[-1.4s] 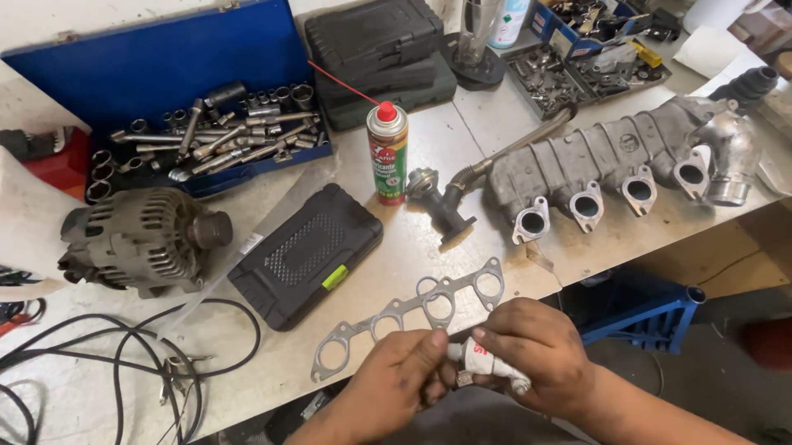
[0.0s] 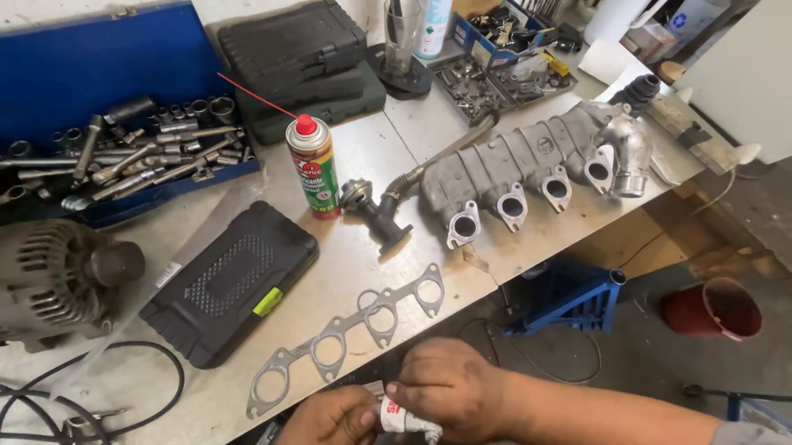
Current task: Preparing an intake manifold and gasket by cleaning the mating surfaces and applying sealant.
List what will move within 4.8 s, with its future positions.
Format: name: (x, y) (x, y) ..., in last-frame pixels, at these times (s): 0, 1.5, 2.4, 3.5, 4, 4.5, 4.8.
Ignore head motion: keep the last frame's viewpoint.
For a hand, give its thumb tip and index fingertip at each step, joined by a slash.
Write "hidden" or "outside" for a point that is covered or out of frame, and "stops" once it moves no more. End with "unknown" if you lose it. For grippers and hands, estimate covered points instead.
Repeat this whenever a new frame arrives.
small grey sealant tube: (401, 417) (351, 248) stops
four-port metal manifold gasket: (350, 326) (378, 362) (329, 401) (327, 406) (335, 398) stops
left hand: (371, 412)/(377, 425) (379, 363)/(385, 333) (356, 346)/(381, 338) (356, 354)/(382, 349) (362, 348)/(382, 341) stops
right hand: (397, 429)/(392, 395) (442, 364)/(443, 289) (439, 419)/(402, 345) (428, 389)/(407, 310) (459, 395)/(434, 314) (453, 426)/(424, 347) (433, 416)/(405, 332)

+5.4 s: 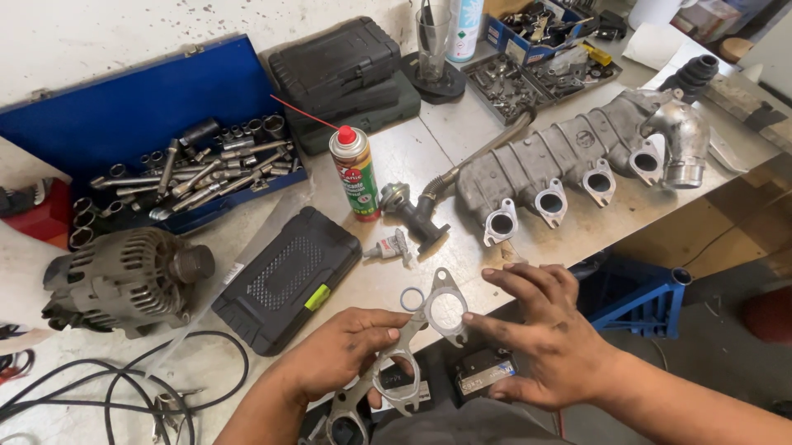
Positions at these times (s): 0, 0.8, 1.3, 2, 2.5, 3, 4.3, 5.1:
four-port metal manifold gasket: (369, 384) (366, 366) (360, 367) (365, 357) (370, 361) (367, 361) (358, 377) (360, 372)
left hand: (393, 334)/(412, 328) (376, 306)/(399, 301) (371, 299)/(396, 303) (374, 297)/(396, 291) (384, 302)/(407, 301) stops
right hand: (488, 394)/(466, 318) (398, 411)/(383, 323) (387, 432)/(364, 345) (432, 422)/(408, 348) (414, 394)/(394, 318) (435, 413)/(412, 332) outside/(362, 368) (433, 430)/(405, 359)

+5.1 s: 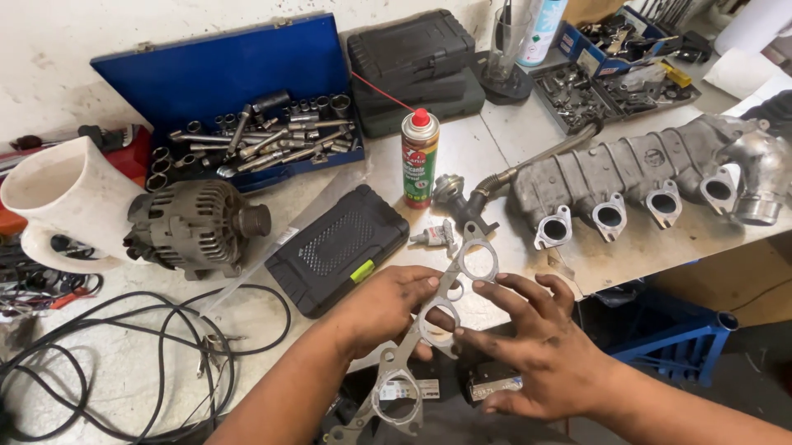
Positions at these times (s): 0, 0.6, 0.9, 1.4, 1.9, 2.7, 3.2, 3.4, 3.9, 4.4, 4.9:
four-port metal manifold gasket: (408, 346) (399, 339) (393, 315) (335, 251) (322, 265) (315, 302) (328, 301) (330, 301) (335, 300) (347, 297) (354, 302)
left hand: (438, 281)/(456, 284) (427, 271)/(445, 275) (404, 244)/(418, 246) (311, 235)/(323, 213) (298, 283)/(330, 274) (319, 317)/(331, 296) (324, 311)/(345, 298) (326, 308)/(348, 299) (325, 306)/(347, 294) (336, 305)/(355, 294) (346, 310)/(367, 294)
right hand: (480, 408)/(459, 336) (484, 420)/(461, 341) (443, 414)/(428, 331) (397, 383)/(410, 258) (381, 383)/(379, 262) (364, 385)/(367, 269) (366, 392)/(340, 291) (368, 400)/(336, 307) (391, 406)/(366, 318) (422, 390)/(403, 302) (423, 382)/(407, 282)

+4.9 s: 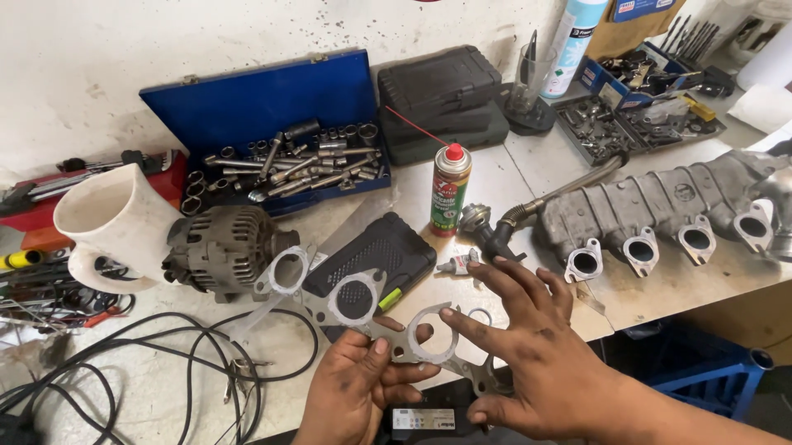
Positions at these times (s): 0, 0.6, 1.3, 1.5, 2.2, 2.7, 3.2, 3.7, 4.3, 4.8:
four-port metal manifold gasket: (386, 331) (388, 334) (387, 334) (389, 335) (381, 333) (390, 318) (374, 313) (367, 313) (371, 305) (370, 304)
left hand: (379, 339)/(398, 323) (385, 344)/(402, 336) (381, 341)/(394, 332) (381, 341)/(397, 335) (373, 338)/(389, 336) (383, 326)/(405, 310) (425, 355)/(420, 326) (423, 352)/(416, 326) stops
right hand: (463, 416)/(445, 315) (450, 439)/(416, 336) (478, 436)/(453, 340) (467, 429)/(444, 329) outside/(455, 351) (495, 411)/(488, 302) (468, 393)/(464, 309) (461, 417)/(461, 333) (473, 444)/(448, 368) (498, 442)/(471, 373)

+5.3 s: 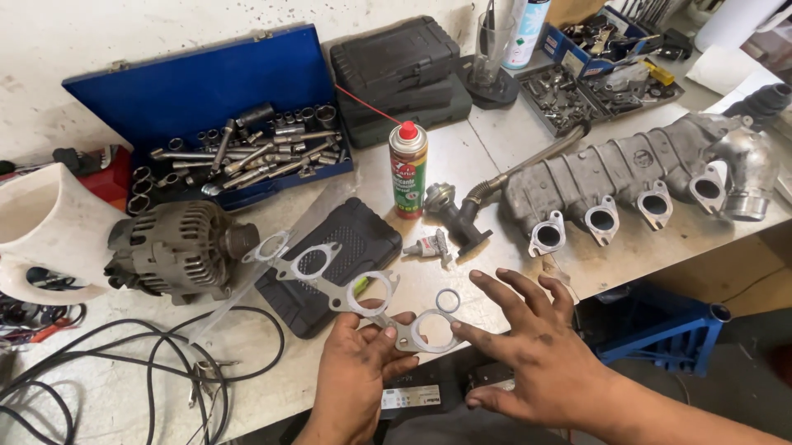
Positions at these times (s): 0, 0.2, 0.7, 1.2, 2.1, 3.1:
four-port metal manifold gasket: (333, 287) (333, 289) (340, 289) (340, 290) (348, 294) (352, 293)
left hand: (391, 328)/(384, 309) (392, 332)/(385, 308) (397, 338)/(391, 314) (398, 337)/(391, 312) (401, 344)/(396, 317) (395, 327)/(384, 333)
right hand: (471, 397)/(454, 328) (461, 398)/(449, 318) (462, 406)/(441, 324) (480, 425)/(459, 341) (463, 413)/(447, 331) (741, 406)/(687, 361)

